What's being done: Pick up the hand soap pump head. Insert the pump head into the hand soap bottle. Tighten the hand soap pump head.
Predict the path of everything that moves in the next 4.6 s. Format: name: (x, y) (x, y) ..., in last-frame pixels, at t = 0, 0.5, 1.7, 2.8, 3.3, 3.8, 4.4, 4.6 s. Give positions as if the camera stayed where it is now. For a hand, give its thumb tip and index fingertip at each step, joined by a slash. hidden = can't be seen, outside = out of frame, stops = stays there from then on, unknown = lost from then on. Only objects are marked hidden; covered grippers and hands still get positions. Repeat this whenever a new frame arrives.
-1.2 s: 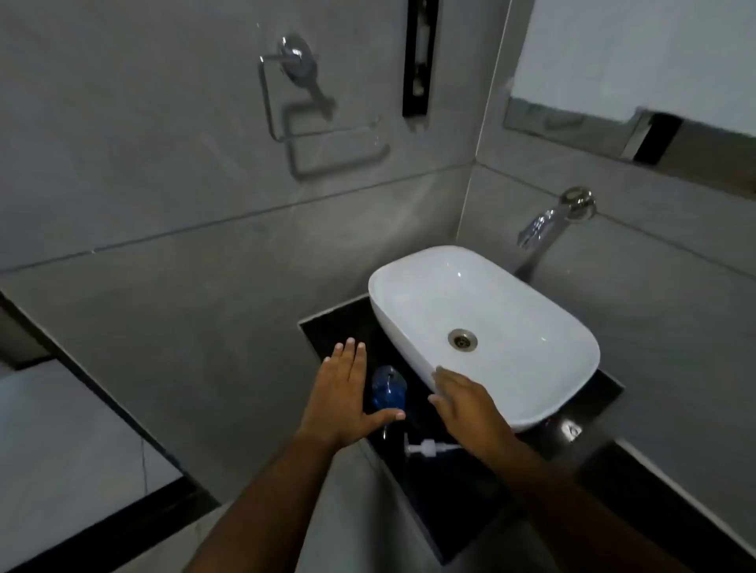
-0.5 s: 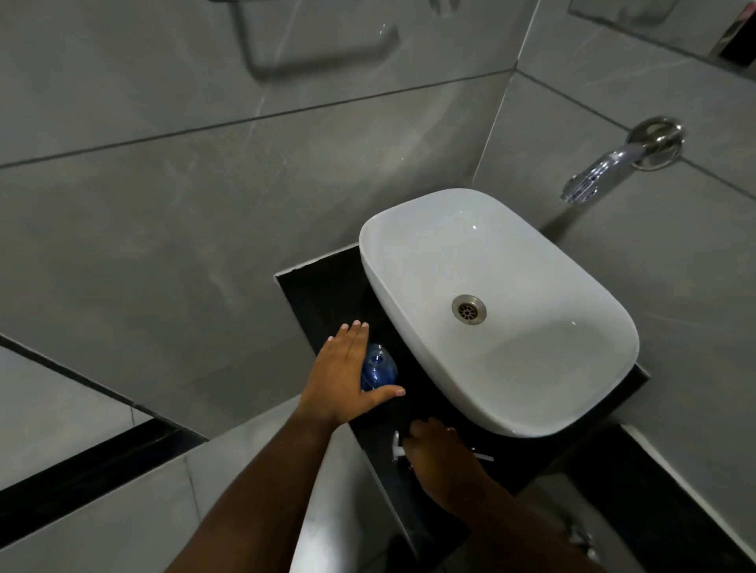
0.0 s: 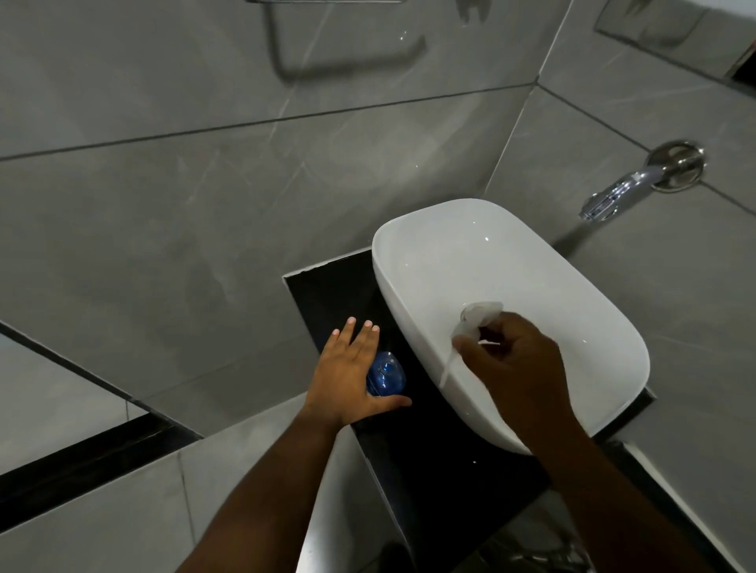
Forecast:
white soap pump head: (472, 321) (418, 316) (381, 363) (379, 362) (380, 366) (384, 361) stops
left hand: (409, 397)/(377, 324) (409, 395)/(374, 324) (408, 392)/(364, 332) (404, 389)/(360, 333) (406, 390)/(363, 331) (406, 392)/(365, 329) (406, 390)/(368, 330) (404, 389)/(372, 333)
right hand: (455, 339)/(466, 324) (407, 327)/(435, 284) (376, 362)/(387, 356) (365, 371)/(375, 344) (376, 374)/(379, 357) (370, 365)/(387, 354) (386, 383)/(382, 357) (383, 379)/(379, 341)

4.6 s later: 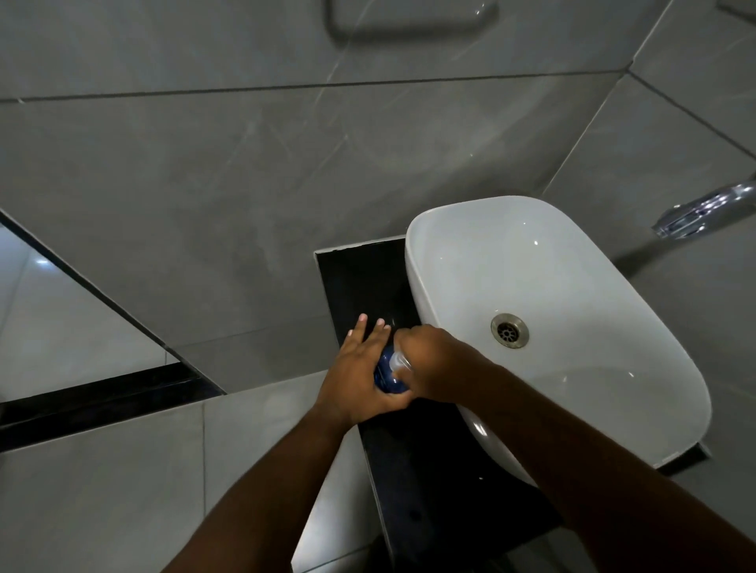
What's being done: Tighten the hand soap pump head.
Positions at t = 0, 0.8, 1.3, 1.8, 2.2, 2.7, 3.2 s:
white soap pump head: (399, 360) (398, 361) (402, 358) (400, 358) (399, 356) (372, 295) (343, 232)
blue hand soap bottle: (387, 372) (386, 374) (394, 373) (393, 376) (391, 374) (367, 314) (341, 250)
left hand: (414, 388)/(391, 324) (411, 389)/(389, 325) (418, 391)/(391, 325) (419, 395)/(383, 317) (400, 385)/(388, 345) (377, 326)/(365, 293) (347, 268)/(340, 237)
right hand: (393, 374)/(396, 333) (396, 362)/(398, 345) (407, 359)/(397, 336) (401, 368)/(403, 324) (386, 384)/(397, 364) (358, 318)/(369, 309) (331, 256)/(346, 248)

